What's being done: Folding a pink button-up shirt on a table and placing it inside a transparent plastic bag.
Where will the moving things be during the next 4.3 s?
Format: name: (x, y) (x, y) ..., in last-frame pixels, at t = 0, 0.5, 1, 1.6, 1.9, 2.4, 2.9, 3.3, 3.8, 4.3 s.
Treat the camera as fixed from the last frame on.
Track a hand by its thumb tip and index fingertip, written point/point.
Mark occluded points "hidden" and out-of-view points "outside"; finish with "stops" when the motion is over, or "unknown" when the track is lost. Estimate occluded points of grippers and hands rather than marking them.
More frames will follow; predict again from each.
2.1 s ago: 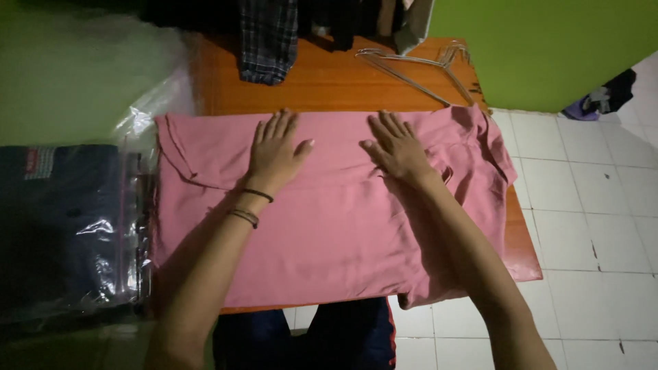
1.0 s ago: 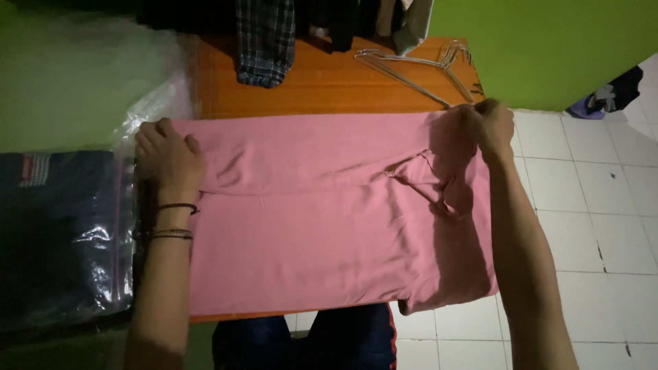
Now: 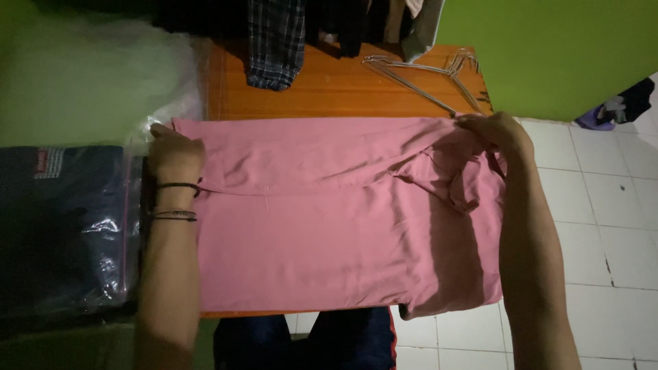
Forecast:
pink button-up shirt: (334, 211) (337, 209) (342, 207) (339, 179) (342, 194) (344, 208) stops
left hand: (195, 136)/(160, 131) (197, 138)/(180, 105) (214, 151)/(218, 141) (214, 42)/(225, 37) (199, 86)/(211, 76) (205, 158)/(209, 150) (237, 130)/(238, 115) (251, 116)/(243, 101) (245, 108)/(239, 106) (246, 116)/(250, 97)
right hand: (463, 119)/(474, 136) (471, 113)/(466, 117) (445, 161)/(452, 156) (484, 25)/(482, 23) (490, 81)/(486, 73) (472, 167)/(467, 161) (464, 108)/(480, 122) (459, 106)/(472, 115) (479, 97)/(491, 95) (459, 100)/(478, 88)

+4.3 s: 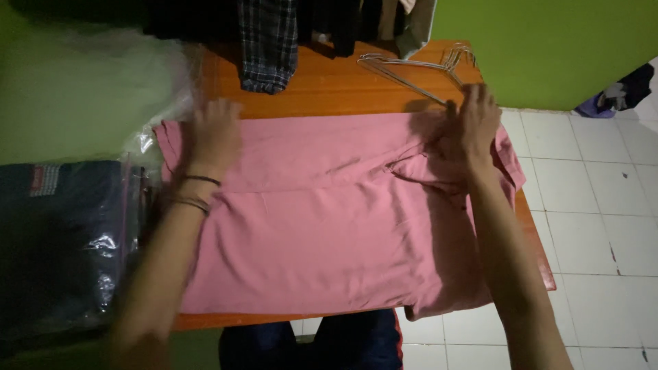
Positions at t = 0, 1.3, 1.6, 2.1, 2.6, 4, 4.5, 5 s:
pink button-up shirt: (334, 214) (323, 219) (325, 220) (319, 218) (321, 217) (321, 217) (323, 222) (332, 211)
left hand: (233, 129)/(235, 109) (394, 209)/(418, 196) (383, 203)/(398, 198) (376, 208)/(390, 209) (395, 197)/(393, 191) (305, 122)/(299, 119) (401, 174)/(403, 147) (306, 163)/(301, 137)
right hand: (448, 102)/(466, 89) (443, 232)/(433, 221) (434, 225)/(431, 215) (442, 233)/(437, 218) (461, 184)/(456, 184) (459, 100)/(465, 104) (418, 152)/(418, 135) (411, 161)/(420, 132)

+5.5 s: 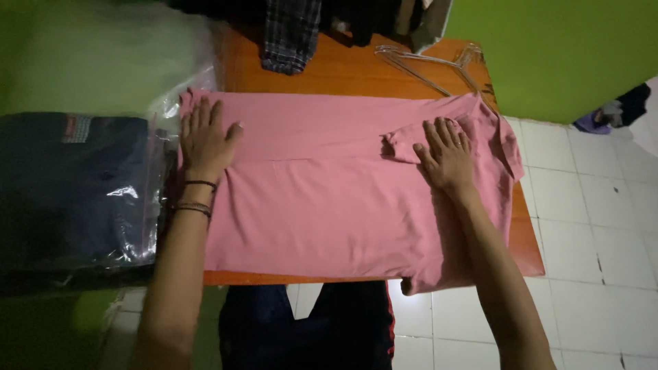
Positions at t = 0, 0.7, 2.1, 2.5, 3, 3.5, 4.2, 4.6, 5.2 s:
pink button-up shirt: (344, 187) (338, 193) (333, 190) (338, 179) (337, 155) (338, 149) stops
left hand: (241, 126)/(218, 101) (219, 266)/(207, 232) (219, 262)/(212, 256) (203, 225)/(205, 214) (206, 159)/(208, 166) (229, 158)/(215, 142) (217, 167)/(204, 150) (221, 173)/(199, 154) (392, 191)/(393, 148)
right hand: (419, 147)/(430, 121) (471, 289)/(525, 298) (476, 276)/(471, 277) (510, 244)/(488, 239) (490, 158)/(485, 157) (476, 136)/(469, 132) (449, 154)/(462, 146) (468, 135)/(464, 134) (461, 115)/(458, 115)

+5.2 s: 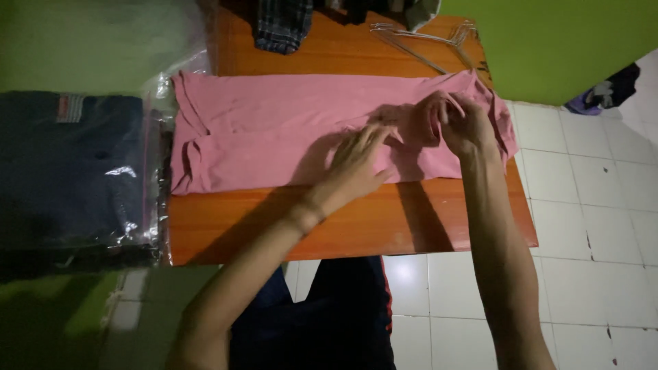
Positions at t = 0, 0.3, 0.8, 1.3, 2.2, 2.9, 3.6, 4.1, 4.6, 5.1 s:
pink button-up shirt: (339, 131) (334, 131) (329, 137) (322, 136) (329, 138) (334, 140) (350, 134) (344, 137) (341, 134) (349, 131)
left hand: (392, 171)/(392, 127) (400, 110)/(390, 117) (378, 113)/(379, 100) (355, 94)/(353, 94) (369, 107)/(370, 103) (398, 143)/(397, 122) (263, 135)/(247, 106) (204, 132)/(185, 100) (208, 166)/(169, 150) (214, 153)/(183, 134)
right hand: (460, 93)/(457, 93) (465, 89)/(453, 88) (436, 124)/(439, 109) (418, 137)/(428, 113) (429, 89)/(428, 72) (401, 138)/(408, 112) (404, 140)/(413, 114) (407, 139)/(418, 115) (307, 119)/(299, 98) (257, 108)/(242, 93)

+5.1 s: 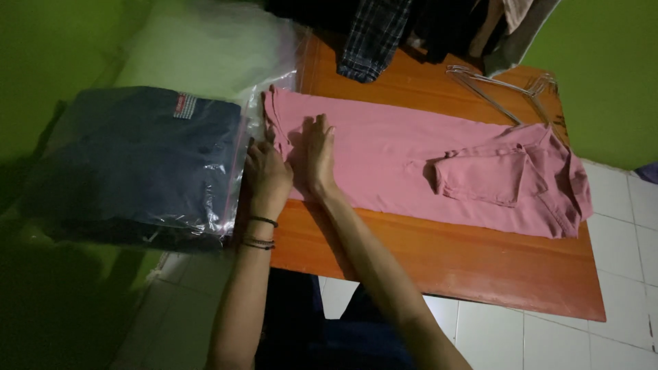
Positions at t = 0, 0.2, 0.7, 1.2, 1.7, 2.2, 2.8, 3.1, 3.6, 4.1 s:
left hand: (285, 163)/(262, 142) (293, 157)/(279, 133) (334, 163)/(336, 144) (260, 169)/(251, 146) (293, 112)/(282, 96) (308, 96)/(292, 88) (277, 123)/(292, 105) (276, 101)/(281, 94) (277, 95)/(270, 81) (294, 108)/(284, 96)
right hand: (334, 129)/(319, 112) (333, 131)/(318, 115) (354, 142)/(320, 132) (324, 131)/(312, 117) (309, 131)/(308, 116) (314, 129)/(311, 114) (313, 129)/(311, 114) (314, 129)/(312, 114) (311, 130)/(309, 114) (306, 130)/(311, 115)

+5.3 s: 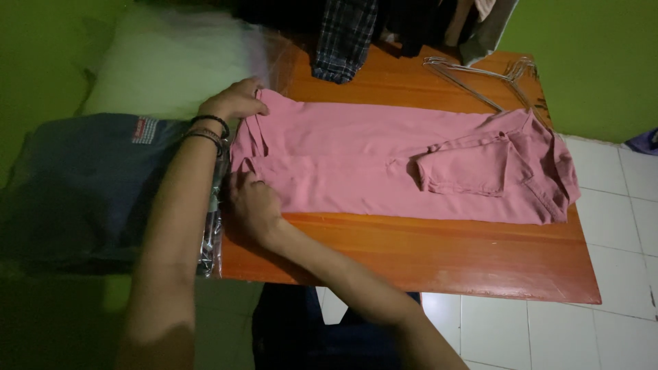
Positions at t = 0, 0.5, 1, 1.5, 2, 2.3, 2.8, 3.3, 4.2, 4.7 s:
pink button-up shirt: (401, 162) (409, 161) (424, 161) (422, 159) (423, 160) (414, 161) (352, 179) (386, 179) (401, 186) (399, 186)
left hand: (267, 113)/(263, 88) (287, 98)/(289, 101) (315, 92)/(312, 85) (314, 115)/(312, 87) (293, 126)/(304, 126) (279, 123)/(288, 122) (216, 129)/(221, 126) (330, 106)/(330, 95) (426, 127)/(422, 122) (444, 130)/(424, 127)
right hand: (246, 196)/(238, 174) (273, 187)/(261, 153) (324, 190)/(345, 158) (283, 201)/(291, 169) (296, 189)/(289, 178) (275, 201)/(283, 196) (212, 214)/(208, 218) (364, 196)/(361, 195) (443, 215)/(455, 199) (458, 212)/(468, 207)

